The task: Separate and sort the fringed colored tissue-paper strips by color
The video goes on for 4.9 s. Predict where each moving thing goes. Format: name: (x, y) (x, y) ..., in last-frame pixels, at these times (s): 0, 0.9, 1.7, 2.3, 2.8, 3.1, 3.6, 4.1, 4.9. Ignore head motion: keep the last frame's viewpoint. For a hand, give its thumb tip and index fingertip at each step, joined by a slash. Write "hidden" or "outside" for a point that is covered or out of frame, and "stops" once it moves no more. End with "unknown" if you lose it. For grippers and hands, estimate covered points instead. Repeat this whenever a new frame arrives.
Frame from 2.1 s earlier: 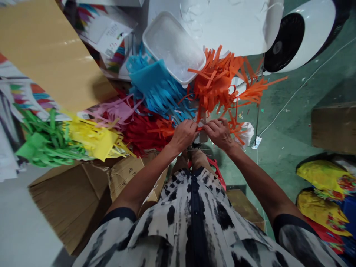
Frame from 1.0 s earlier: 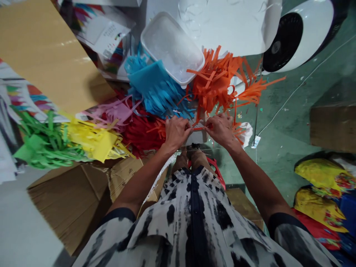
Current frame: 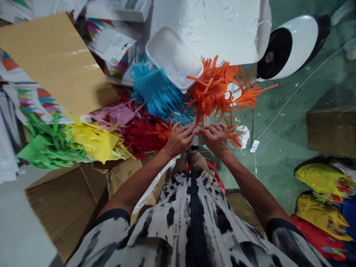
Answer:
orange fringed tissue-paper tassel: (197, 131) (197, 135) (200, 132) (230, 116) (230, 104) (204, 112) (164, 119) (163, 115) (189, 95)
left hand: (193, 138)/(198, 137) (193, 140)/(196, 140) (222, 126)/(211, 126) (282, 56)/(234, 71) (272, 79)/(238, 86) (225, 90)/(212, 96) (162, 95)/(165, 101) (162, 87)/(165, 95) (177, 72)/(177, 82)
right hand: (205, 133)/(200, 132) (200, 141)/(200, 142) (216, 109)/(207, 109) (241, 110)/(222, 115) (274, 80)/(261, 64) (223, 74)/(220, 87) (180, 73)/(182, 75) (181, 74)/(183, 77) (181, 62)/(179, 62)

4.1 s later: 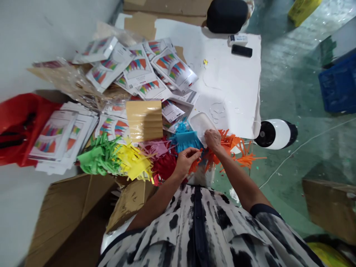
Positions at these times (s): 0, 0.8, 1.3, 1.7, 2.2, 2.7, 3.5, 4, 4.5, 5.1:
orange fringed tissue-paper tassel: (195, 163) (213, 158) (218, 162) (222, 164) (223, 165) (223, 163) (225, 174) (267, 145) (244, 153) (244, 153)
left hand: (203, 153)/(200, 153) (214, 154)/(211, 153) (222, 160)/(219, 159) (228, 164)/(225, 163) (229, 166)/(227, 165) (230, 167)/(226, 159) (233, 177)/(229, 182) (216, 183)/(217, 183) (185, 148)/(183, 144) (183, 139)/(183, 136)
right hand: (206, 135)/(206, 135) (217, 151)/(215, 148) (226, 157)/(224, 155) (233, 160)/(231, 159) (236, 166)/(233, 163) (236, 165)/(235, 160) (237, 177)/(232, 174) (260, 161)/(256, 154) (237, 186)/(239, 181) (235, 180)/(238, 179)

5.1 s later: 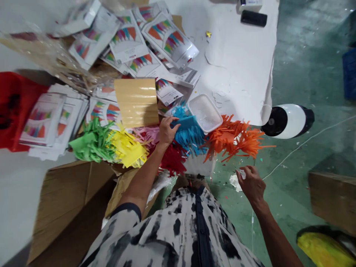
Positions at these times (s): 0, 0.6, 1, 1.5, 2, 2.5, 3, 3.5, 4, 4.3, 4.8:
blue fringed tissue-paper sheet: (186, 123) (184, 127) (183, 126) (181, 169) (203, 208) (200, 169) (202, 166) stops
left hand: (180, 124)/(180, 121) (171, 123)/(170, 119) (161, 125)/(166, 128) (122, 166)/(135, 129) (186, 220)/(189, 211) (191, 179)/(200, 159) (194, 178)/(203, 173) (196, 177)/(198, 175) (194, 170)/(192, 167) (194, 166)/(192, 164) (198, 176)/(206, 170)
right hand: (238, 169)/(240, 169) (191, 116)/(195, 120) (185, 112)/(194, 116) (188, 181)/(194, 184) (215, 197)/(221, 196) (208, 162)/(210, 162) (203, 183)/(203, 172) (206, 176)/(203, 175) (208, 167)/(209, 168) (208, 165)/(209, 168) (208, 164)/(209, 167)

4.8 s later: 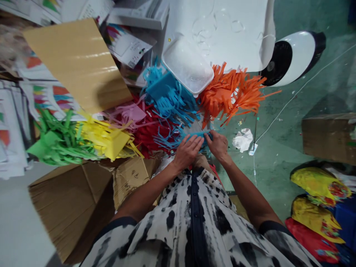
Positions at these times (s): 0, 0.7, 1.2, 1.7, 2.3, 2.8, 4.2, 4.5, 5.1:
left hand: (197, 148)/(204, 140) (199, 153)/(203, 141) (198, 154)/(203, 142) (180, 143)/(182, 141) (194, 144)/(197, 141) (192, 138)/(188, 138) (194, 140)/(200, 136) (194, 146)/(200, 139) (195, 141)/(197, 138)
right hand: (205, 133)/(207, 136) (210, 151)/(204, 144) (207, 152)/(202, 141) (211, 149)/(205, 140) (206, 143)/(202, 138) (208, 135)/(208, 137) (233, 142)/(228, 135) (201, 150)/(200, 138) (209, 143)/(205, 136)

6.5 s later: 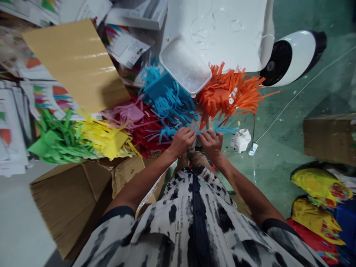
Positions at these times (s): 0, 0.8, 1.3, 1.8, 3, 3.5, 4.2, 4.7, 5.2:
blue fringed tissue-paper sheet: (198, 133) (200, 133) (195, 133) (197, 133) (196, 133) (203, 138) (216, 139) (172, 105) (177, 112)
left hand: (194, 137)/(196, 136) (193, 135)/(194, 135) (190, 133)/(186, 132) (189, 136)/(193, 133) (192, 136)/(191, 139) (215, 135)/(206, 137) (238, 124)/(222, 123) (160, 68)/(157, 78) (183, 99)/(179, 103)
right hand: (202, 137)/(198, 135) (206, 137)/(203, 136) (204, 132)/(203, 133) (205, 131)/(202, 132) (199, 133)/(198, 135) (215, 129)/(205, 129) (232, 104)/(219, 110) (210, 118)/(206, 120) (181, 84)/(180, 91)

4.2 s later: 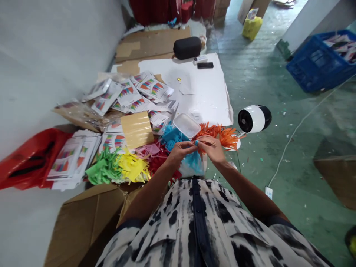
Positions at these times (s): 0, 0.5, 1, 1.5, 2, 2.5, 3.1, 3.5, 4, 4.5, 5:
blue fringed tissue-paper sheet: (194, 156) (175, 141) (178, 145) (176, 144) (174, 142) (174, 141) (175, 144) (175, 144) (177, 146) stops
left hand: (199, 147)/(197, 149) (171, 130)/(170, 132) (181, 139)/(179, 141) (175, 138)/(176, 139) (173, 135)/(174, 137) (176, 137)/(176, 139) (178, 142)/(179, 143) (178, 142)/(179, 144) (180, 144)/(181, 145) stops
right hand: (197, 140)/(195, 143) (198, 150)/(196, 151) (180, 134)/(180, 136) (188, 127)/(189, 129) (185, 128)/(185, 130) (176, 134)/(175, 134) (179, 141)/(179, 142) (179, 141)/(179, 142) (183, 145)/(183, 145) (180, 144)/(184, 143) (181, 145)/(184, 141)

